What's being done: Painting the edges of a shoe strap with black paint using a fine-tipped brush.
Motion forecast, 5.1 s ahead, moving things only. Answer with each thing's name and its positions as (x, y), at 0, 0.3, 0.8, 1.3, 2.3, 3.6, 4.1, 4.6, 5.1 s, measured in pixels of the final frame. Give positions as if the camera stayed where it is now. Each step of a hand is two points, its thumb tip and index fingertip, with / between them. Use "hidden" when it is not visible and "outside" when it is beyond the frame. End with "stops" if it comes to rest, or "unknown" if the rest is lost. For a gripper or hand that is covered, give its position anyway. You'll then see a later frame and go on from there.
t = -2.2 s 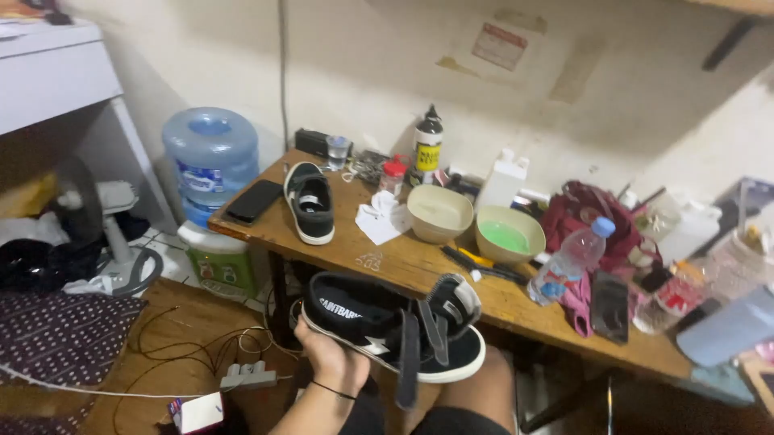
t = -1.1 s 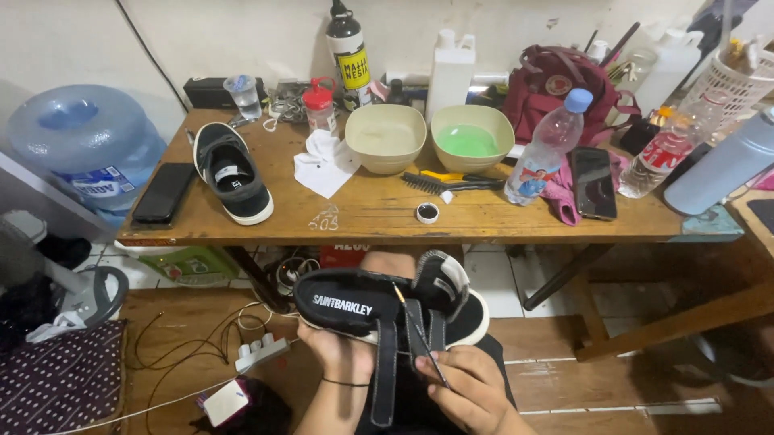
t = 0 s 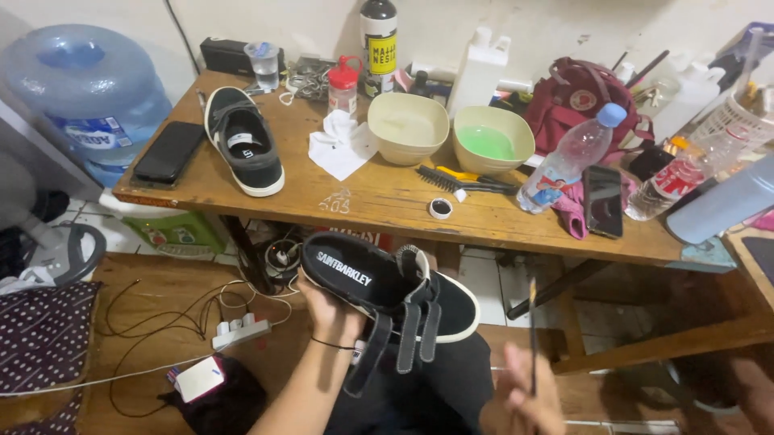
black sneaker with velcro straps: (387, 290) (391, 289) (384, 304) (392, 316) (404, 340) stops
thin fine-tipped paintbrush: (533, 344) (458, 260) (497, 288) (482, 346) (483, 301) (477, 310) stops
left hand: (310, 263)/(336, 246) (316, 258)/(346, 246) (313, 257)/(346, 250) (345, 241)/(367, 259) (385, 257)/(387, 272) (345, 371)/(352, 356) (303, 347)/(296, 365) (299, 355)/(295, 365) (288, 361)/(287, 364)
right hand: (501, 378)/(511, 372) (451, 296)/(451, 291) (462, 334)/(486, 324) (447, 389)/(474, 378) (428, 352)/(460, 311) (427, 357)/(459, 318) stops

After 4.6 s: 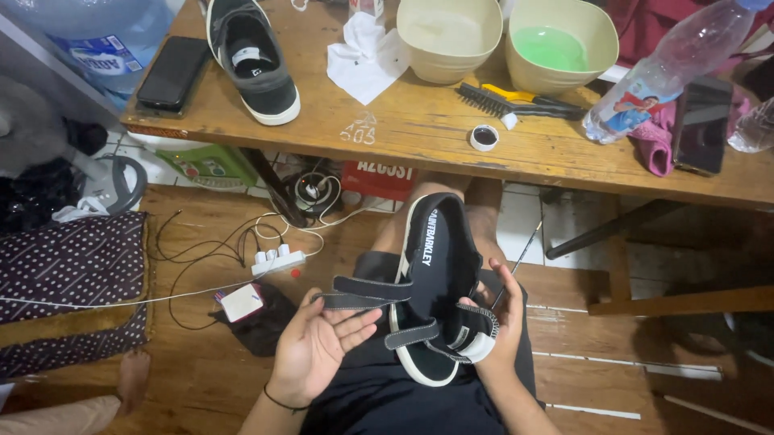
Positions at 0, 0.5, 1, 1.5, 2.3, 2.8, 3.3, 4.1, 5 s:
thin fine-tipped paintbrush: (518, 263) (517, 262) (515, 262) (517, 260) (515, 262) (513, 262) (543, 255) (579, 267) (565, 139)
left hand: (321, 301)/(316, 311) (310, 305)/(308, 310) (312, 320)/(331, 325) (332, 329)/(326, 317) (356, 338)/(337, 317) (339, 329)/(324, 305) (340, 335)/(320, 310) (342, 334)/(320, 314) (338, 329)/(317, 315)
right hand: (462, 304)/(501, 269) (459, 303)/(497, 268) (460, 303)/(497, 268) (460, 306)/(497, 269) (459, 307)/(495, 270) (460, 305)/(495, 270) (486, 317)/(516, 274) (572, 297)/(574, 280) (590, 136)/(568, 140)

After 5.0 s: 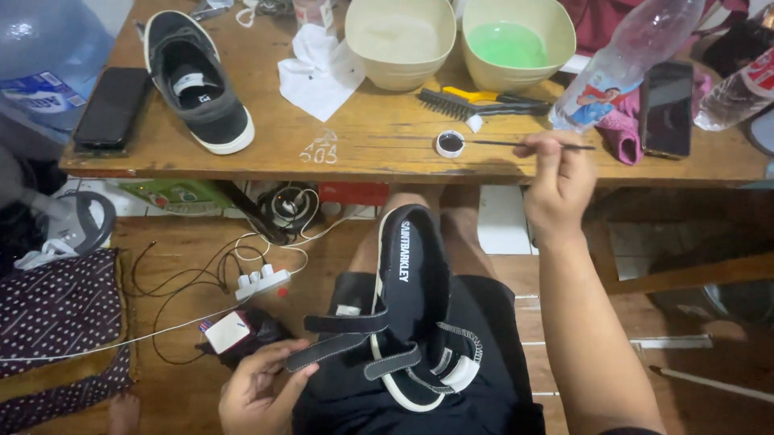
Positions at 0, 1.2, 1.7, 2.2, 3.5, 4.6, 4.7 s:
black sneaker with velcro straps: (411, 308) (411, 309) (410, 318) (399, 324) (391, 326) stops
thin fine-tipped paintbrush: (527, 145) (528, 136) (542, 172) (458, 343) (414, 357) (425, 355) (423, 359)
left hand: (316, 367)/(291, 357) (319, 369)/(292, 356) (324, 377)/(292, 359) (321, 387)/(281, 368) (335, 397)/(288, 377) stops
right hand: (551, 140)/(530, 144) (554, 127)/(534, 134) (587, 167)/(561, 174) (511, 332)/(487, 336) (441, 346)/(434, 351) (450, 349)/(446, 352) (448, 352)/(445, 354)

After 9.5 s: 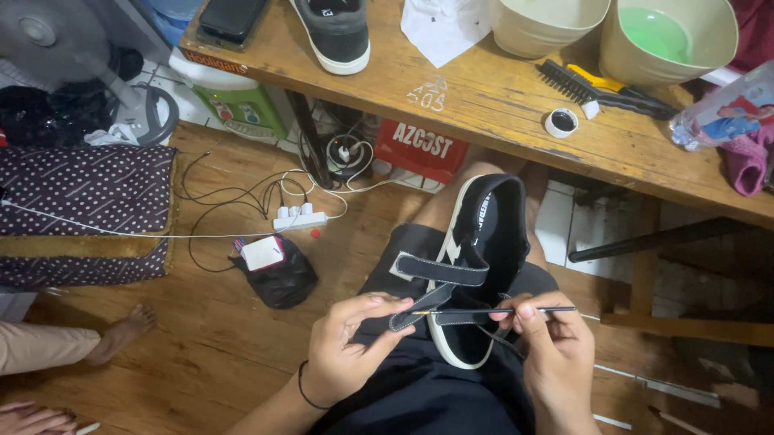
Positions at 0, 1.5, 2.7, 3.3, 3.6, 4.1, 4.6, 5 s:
thin fine-tipped paintbrush: (493, 311) (499, 305) (500, 302) (675, 168) (636, 136) (666, 135) (643, 274) (524, 335)
left hand: (413, 331)/(381, 301) (412, 331)/(380, 302) (415, 333)/(383, 303) (408, 330)/(381, 296) (408, 322)/(374, 289) (411, 329)/(377, 286) (415, 333)/(379, 295) (418, 335)/(387, 297)
right hand: (523, 305)/(520, 318) (530, 293)/(530, 312) (535, 288)/(530, 311) (714, 181)/(713, 190) (654, 136)/(652, 141) (698, 136)/(695, 145) (652, 269)/(649, 275) (562, 332)/(556, 331)

